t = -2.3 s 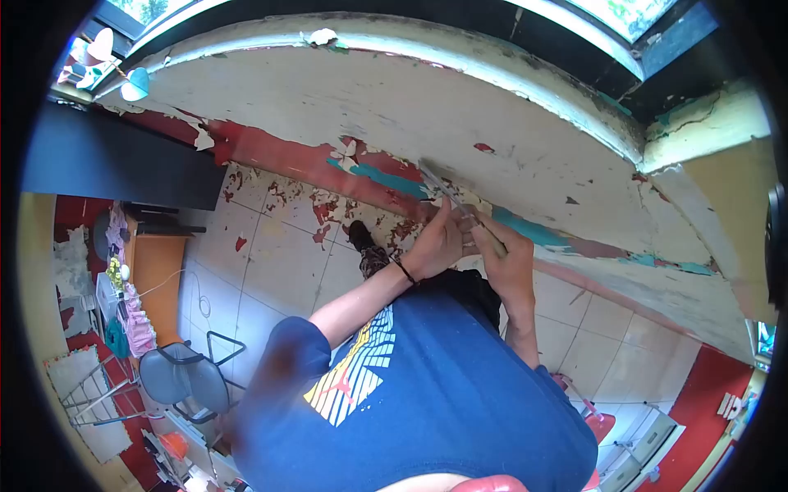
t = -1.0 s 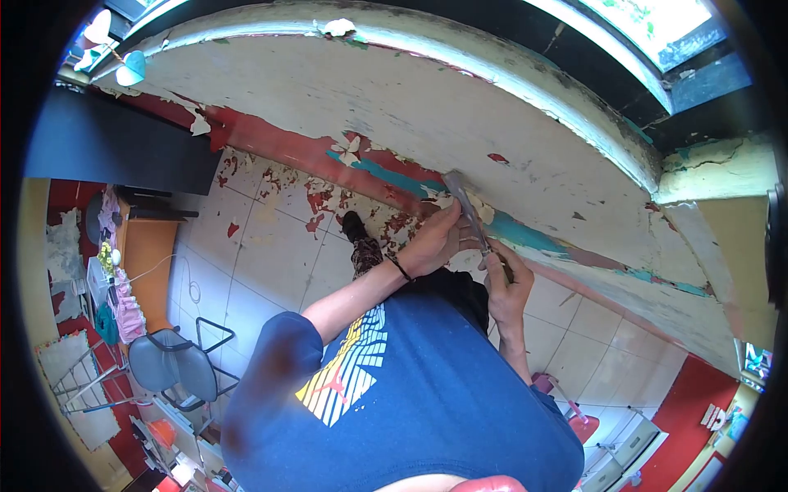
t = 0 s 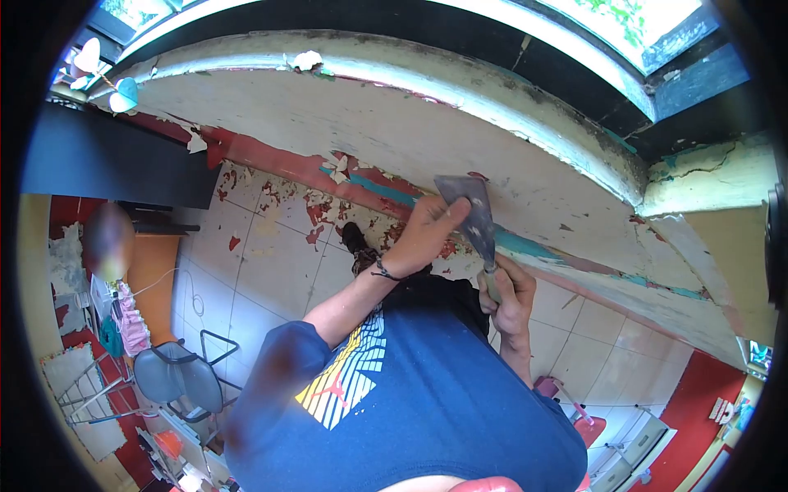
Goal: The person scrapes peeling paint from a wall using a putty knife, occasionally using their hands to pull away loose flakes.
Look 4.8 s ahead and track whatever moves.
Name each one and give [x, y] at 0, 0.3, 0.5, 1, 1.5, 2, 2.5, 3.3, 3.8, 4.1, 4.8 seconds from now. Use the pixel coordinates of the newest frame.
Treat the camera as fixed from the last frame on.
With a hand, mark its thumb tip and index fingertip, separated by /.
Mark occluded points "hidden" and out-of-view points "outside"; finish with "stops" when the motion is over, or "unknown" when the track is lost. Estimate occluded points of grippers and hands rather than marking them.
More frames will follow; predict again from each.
metal putty knife with green handle: [478, 224] [472, 220] [476, 227] [468, 231] [477, 236] [471, 227] [467, 234] [461, 216] [460, 222] stops
left hand: [464, 204]/[473, 216] [460, 193]/[475, 215] [461, 206]/[470, 220] [458, 206]/[473, 224] [461, 209]/[475, 216] [458, 200]/[470, 216] [451, 206]/[466, 219] [444, 187]/[458, 200] [449, 197]/[460, 207] [452, 199]/[463, 208] [449, 196]/[458, 204]
right hand: [501, 271]/[486, 251] [497, 265]/[483, 244] [498, 271]/[480, 255] [490, 277]/[474, 259] [498, 277]/[482, 258] [493, 267]/[475, 249] [489, 275]/[467, 257] [486, 258]/[465, 240] [483, 262]/[459, 245] [479, 260]/[452, 248] [477, 259]/[450, 253]

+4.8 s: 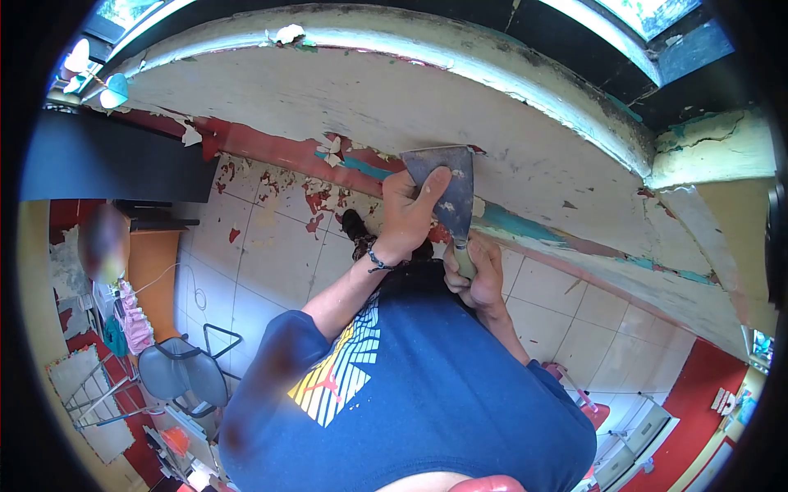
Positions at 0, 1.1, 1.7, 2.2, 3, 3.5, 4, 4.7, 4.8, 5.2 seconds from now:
metal putty knife with green handle: [453, 204] [467, 198] [466, 206] [466, 209] [465, 206] [463, 210] [462, 203] [464, 213] [471, 218] [474, 217]
left hand: [445, 173]/[455, 182] [454, 165]/[459, 177] [455, 176]/[461, 189] [455, 174]/[462, 184] [452, 171]/[463, 188] [450, 171]/[461, 182] [449, 168]/[462, 184] [456, 181]/[465, 196] [461, 184]/[469, 199] [465, 182]/[474, 192]
right hand: [476, 239]/[449, 234] [486, 239]/[459, 221] [485, 239]/[460, 224] [492, 247]/[462, 240] [488, 249]/[463, 231] [486, 247]/[458, 230] [484, 244]/[458, 226] [485, 252]/[461, 233] [491, 256]/[467, 238] [494, 253]/[469, 236]

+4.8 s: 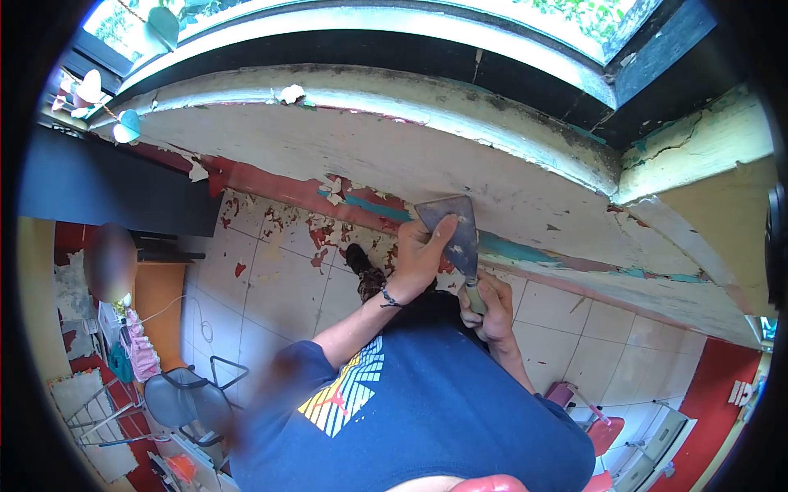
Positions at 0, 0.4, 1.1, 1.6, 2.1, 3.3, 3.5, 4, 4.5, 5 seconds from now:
metal putty knife with green handle: [463, 247] [466, 246] [464, 244] [463, 237] [461, 240] [514, 257] [516, 259] [527, 257] [524, 254] [519, 260]
left hand: [451, 218]/[460, 231] [455, 216]/[464, 224] [450, 212]/[458, 223] [447, 208]/[458, 219] [447, 209]/[458, 219] [523, 240]/[515, 246] [525, 244]/[520, 244] [539, 238]/[536, 238] [532, 232]/[528, 235] [529, 237]/[527, 235]
right hand: [484, 281]/[461, 266] [487, 278]/[463, 264] [484, 274]/[459, 259] [486, 269]/[461, 253] [482, 274]/[458, 259] [515, 280]/[491, 288] [521, 278]/[496, 282] [532, 281]/[500, 282] [532, 281]/[499, 280] [528, 288]/[494, 286]

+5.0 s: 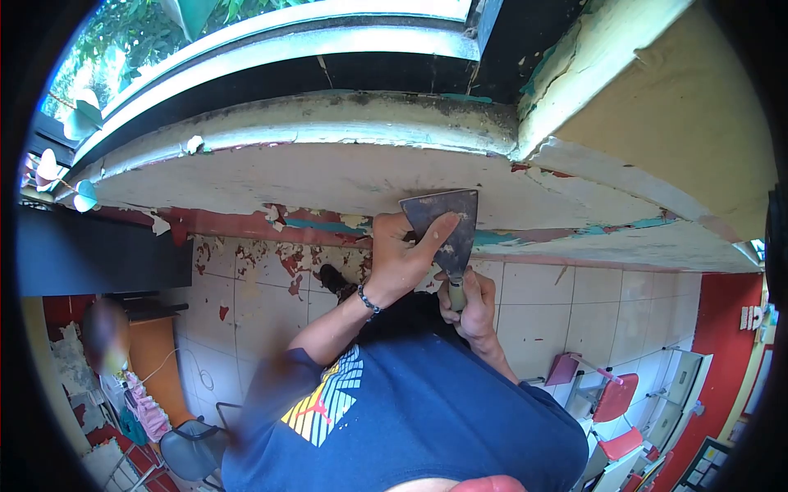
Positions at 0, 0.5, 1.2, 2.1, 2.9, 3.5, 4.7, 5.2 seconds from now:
metal putty knife with green handle: [453, 246] [452, 239] [456, 239] [462, 241] [475, 233] [478, 231] [436, 231] [374, 245]
left hand: [452, 220]/[453, 219] [450, 211]/[449, 216] [456, 210]/[457, 213] [457, 212]/[458, 210] [479, 205]/[478, 199] [476, 207]/[473, 196] [404, 212]/[410, 221] [365, 282]/[364, 265]
right hand: [472, 272]/[439, 278] [470, 264]/[438, 266] [476, 263]/[441, 267] [483, 279]/[452, 273] [492, 272]/[461, 263] [493, 269]/[465, 255] [466, 272]/[466, 252] [409, 271]/[405, 256]

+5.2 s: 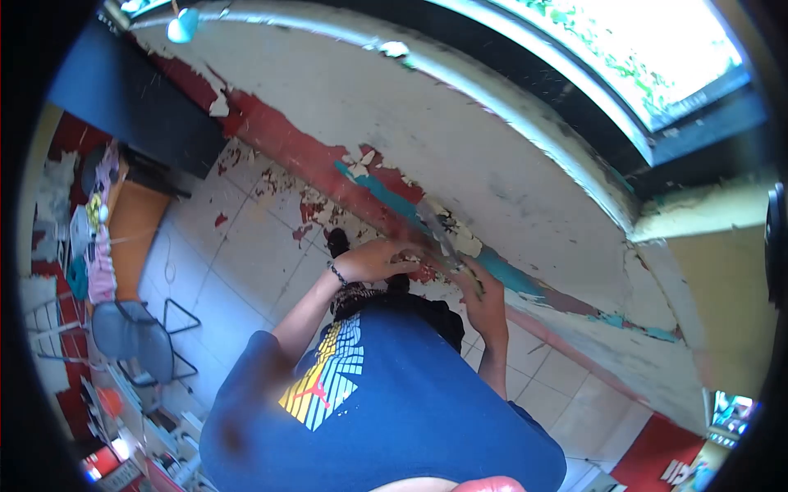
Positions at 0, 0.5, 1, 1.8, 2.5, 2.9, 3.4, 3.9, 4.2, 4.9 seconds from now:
metal putty knife with green handle: [442, 239] [445, 226] [448, 234] [439, 226] [434, 231] [436, 230] [426, 219] [427, 220] [418, 211] [415, 205]
left hand: [414, 266]/[417, 250] [429, 206]/[452, 223] [429, 208]/[454, 239] [419, 199]/[447, 227] [419, 201]/[438, 238] [417, 198]/[447, 224] [408, 192]/[430, 228] [402, 187]/[426, 219] [401, 186]/[424, 209] [397, 180]/[424, 204]
right hand: [461, 278]/[463, 262] [455, 276]/[456, 249] [458, 275]/[459, 254] [448, 273]/[451, 246] [442, 274]/[444, 251] [445, 275]/[446, 253] [438, 262]/[437, 239] [438, 263]/[437, 242] [435, 256]/[431, 234] [431, 245]/[428, 225]

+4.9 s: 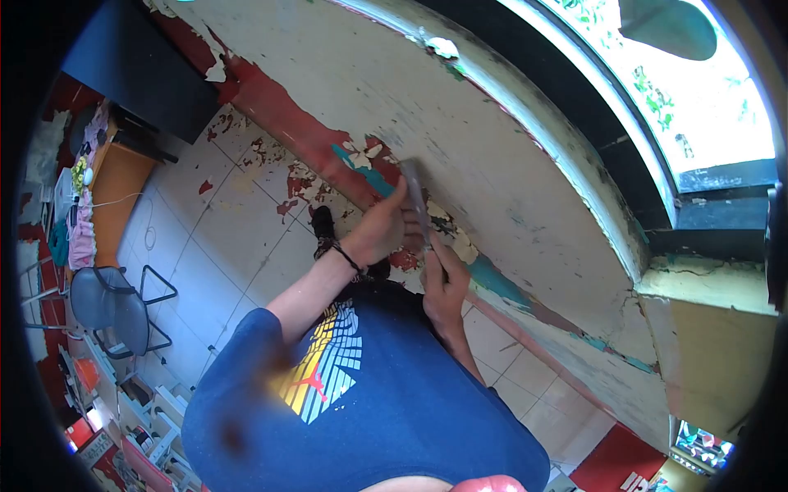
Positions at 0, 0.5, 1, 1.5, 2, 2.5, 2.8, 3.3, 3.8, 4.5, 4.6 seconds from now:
metal putty knife with green handle: [420, 209] [450, 239] [448, 238] [449, 243] [437, 234] [440, 232] [423, 224] [408, 213] [438, 231] [441, 216] [451, 219]
left hand: [404, 180]/[428, 208] [440, 211]/[451, 243] [439, 209]/[458, 243] [433, 210]/[455, 247] [418, 199]/[441, 238] [422, 199]/[448, 240] [412, 191]/[426, 227] [389, 178]/[417, 212] [427, 203]/[447, 239] [430, 210]/[444, 221] [440, 212]/[455, 225]
right hand: [431, 253]/[430, 231] [456, 288]/[461, 264] [457, 284]/[459, 263] [460, 289]/[461, 267] [444, 284]/[448, 263] [450, 282]/[453, 260] [435, 265]/[437, 243] [424, 255]/[425, 234] [448, 271]/[451, 250] [449, 269]/[449, 246] [459, 278]/[456, 255]

